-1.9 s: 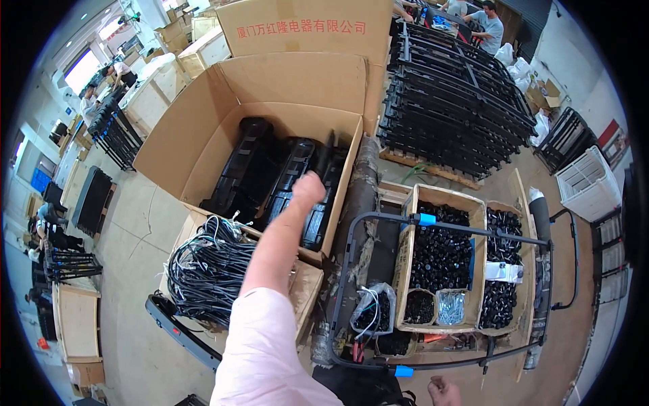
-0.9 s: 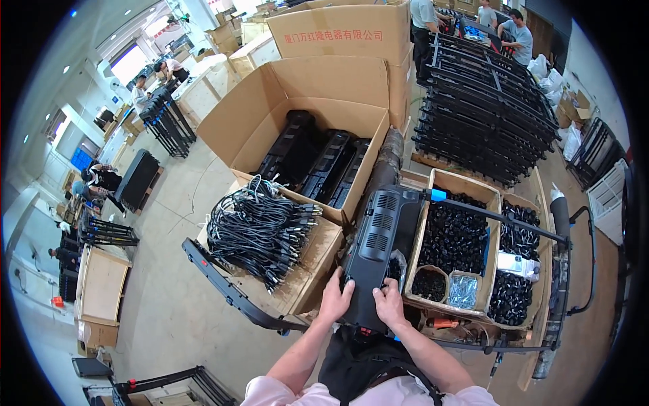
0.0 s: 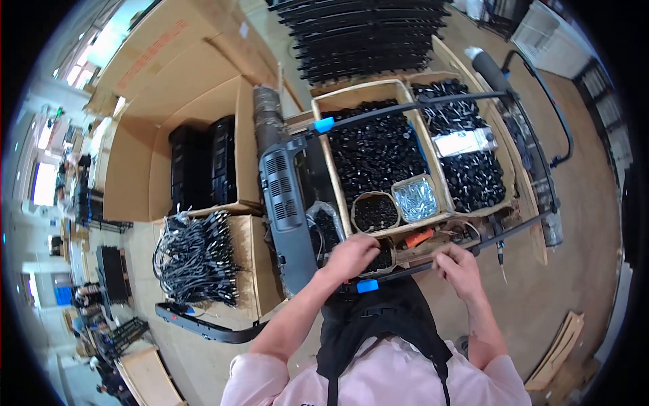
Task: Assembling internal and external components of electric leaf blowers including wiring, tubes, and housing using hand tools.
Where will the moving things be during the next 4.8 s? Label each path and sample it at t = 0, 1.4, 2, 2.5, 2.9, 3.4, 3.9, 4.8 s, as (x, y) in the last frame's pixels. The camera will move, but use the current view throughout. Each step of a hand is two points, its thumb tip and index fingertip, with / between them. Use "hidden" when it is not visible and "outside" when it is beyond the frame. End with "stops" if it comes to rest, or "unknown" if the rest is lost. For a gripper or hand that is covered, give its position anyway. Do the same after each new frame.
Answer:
orange pneumatic screwdriver: (419, 238) (439, 254) (486, 292) (500, 274) (470, 253) (428, 250) (376, 253) (299, 211)
handful of small black screws: hidden hidden hidden (381, 239) (381, 241) (361, 271) (337, 260) hidden
left hand: (371, 252)/(372, 247) (384, 256)/(379, 259) (391, 250)/(390, 256) (386, 231)/(388, 238) (376, 230)/(386, 223) (346, 258)/(354, 249) (319, 244)/(331, 244) (284, 237)/(290, 227)
right hand: (437, 258)/(433, 256) (428, 251)/(427, 249) (478, 284)/(479, 286) (479, 275)/(493, 240) (443, 265)/(451, 223) (410, 262)/(411, 227) (365, 262)/(362, 228) (288, 227)/(285, 194)

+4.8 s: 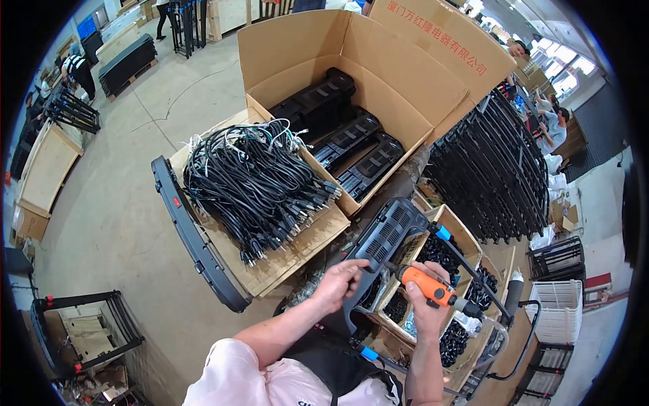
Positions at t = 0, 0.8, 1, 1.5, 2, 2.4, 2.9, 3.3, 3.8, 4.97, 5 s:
orange pneumatic screwdriver: (428, 286) (411, 258) (409, 257) (401, 253) (390, 249) (388, 250) (437, 306) (443, 347) (436, 370) (398, 379) (398, 377)
handful of small black screws: hidden hidden hidden hidden hidden hidden (361, 302) (372, 327) hidden (340, 361) (339, 360)
left hand: (356, 266)/(367, 265) (352, 264)/(350, 252) (351, 264)/(349, 252) (351, 263)/(349, 252) (351, 264)/(349, 253) (350, 259)/(348, 251) (366, 286)/(375, 292) (382, 315)/(389, 313) (361, 319)/(364, 329) (347, 342)/(354, 346) (346, 342)/(354, 346)
right hand: (409, 285)/(428, 265) (389, 259)/(404, 239) (389, 260)/(402, 240) (381, 255)/(394, 235) (371, 254)/(379, 238) (373, 255)/(385, 233) (421, 305)/(437, 285) (429, 347)/(446, 329) (422, 373)/(438, 356) (380, 380)/(397, 362) (379, 380)/(396, 361)

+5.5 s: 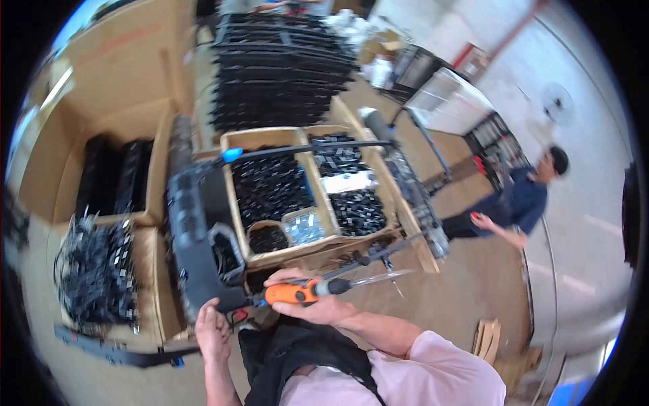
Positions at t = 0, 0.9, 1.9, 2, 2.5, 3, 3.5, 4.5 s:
orange pneumatic screwdriver: (294, 293) (320, 287) (369, 273) (358, 279) (294, 293) (270, 293) (259, 298) (362, 373)
handful of small black screws: hidden hidden hidden hidden hidden hidden (214, 311) (263, 376)
left hand: (212, 305)/(219, 301) (232, 285)/(230, 283) (219, 287)/(229, 292) (223, 284)/(231, 290) (235, 282)/(235, 279) (239, 283)/(238, 280) (205, 294)/(217, 299) (263, 361)/(270, 364)
right hand: (278, 308)/(273, 283) (303, 298)/(305, 272) (355, 285)/(356, 259) (342, 290)/(344, 264) (278, 305)/(279, 279) (257, 306)/(255, 282) (251, 313)/(248, 296) (349, 379)/(357, 358)

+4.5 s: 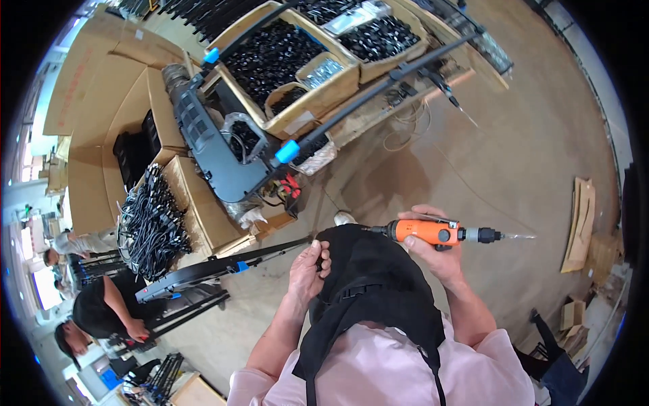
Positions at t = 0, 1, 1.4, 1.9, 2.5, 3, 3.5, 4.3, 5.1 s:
orange pneumatic screwdriver: (428, 232) (453, 259) (376, 201) (247, 175) (236, 191) (230, 189) (210, 178) (198, 176) (200, 181)
handful of small black screws: (319, 262) (385, 263) (324, 220) (273, 218) (266, 226) (261, 221) (245, 203) (246, 195) (235, 193)
left hand: (315, 243)/(326, 246) (378, 242)/(388, 243) (307, 197)/(324, 195) (262, 208)/(271, 200) (252, 213)/(262, 205) (247, 206)/(258, 199) (228, 192)/(235, 184) (235, 188)/(239, 178) (235, 193)/(244, 186)
right hand: (409, 243)/(417, 209) (435, 271)/(440, 242) (356, 218)/(352, 179) (246, 194)/(232, 170) (237, 206)/(224, 193) (235, 205)/(216, 189) (217, 198)/(197, 177) (202, 191)/(190, 174) (205, 196)/(194, 184)

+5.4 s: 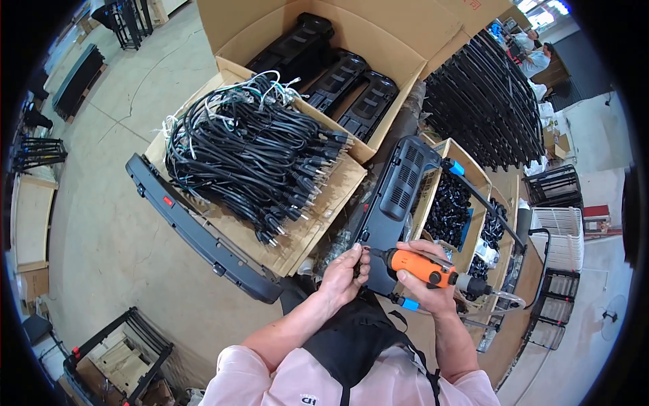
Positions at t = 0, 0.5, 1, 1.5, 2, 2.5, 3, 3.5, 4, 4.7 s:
orange pneumatic screwdriver: (422, 270) (484, 231) (490, 166) (474, 150) (470, 149) (486, 158) (474, 144) (456, 135) (455, 135) (465, 154)
handful of small black screws: (358, 268) (413, 232) (433, 215) (427, 204) (426, 194) (429, 178) (433, 176) (430, 201) (424, 197) (411, 178)
left hand: (358, 247)/(366, 253) (411, 208)/(420, 214) (430, 199)/(440, 204) (427, 189)/(435, 194) (428, 177)/(433, 180) (423, 158)/(431, 159) (428, 159)/(435, 161) (431, 183)/(437, 184) (423, 178)/(431, 183) (403, 156)/(412, 158)
right hand: (400, 275)/(410, 246) (457, 240)/(469, 212) (475, 167)/(481, 154) (458, 156)/(460, 145) (454, 157)/(456, 147) (471, 161)/(473, 146) (460, 147)/(463, 132) (440, 141)/(443, 130) (441, 141)/(445, 127) (448, 159)/(452, 140)

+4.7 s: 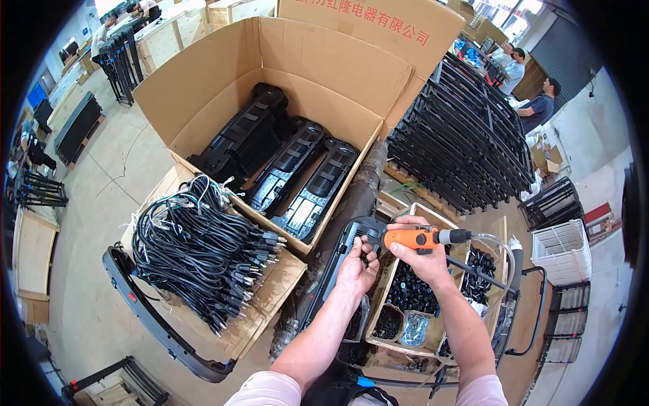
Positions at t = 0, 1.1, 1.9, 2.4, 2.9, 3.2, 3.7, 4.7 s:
black vented plastic housing cover: (333, 276) (333, 276) (333, 276) (333, 276) (333, 276) (333, 276) (333, 276) (39, 257)
black tubular frame with blue clips: (464, 267) (464, 267) (464, 267) (464, 267) (465, 267) (466, 268) (446, 240) outside
orange pneumatic screwdriver: (412, 239) (379, 216) outside (393, 393) (386, 358) stops
handful of small black screws: (365, 260) (362, 312) hidden hidden hidden hidden hidden hidden
left hand: (356, 238)/(366, 239) (356, 296)/(368, 298) (379, 350)/(380, 341) (381, 379)/(360, 371) (379, 369)/(356, 369) (379, 368)/(357, 368) (368, 384)/(364, 381) outside/(127, 393)
right hand: (392, 247)/(399, 221) (361, 228)/(367, 207) outside (393, 387)/(393, 384) (369, 384)/(365, 387) (427, 364)/(422, 359) (445, 246)/(446, 246) unknown

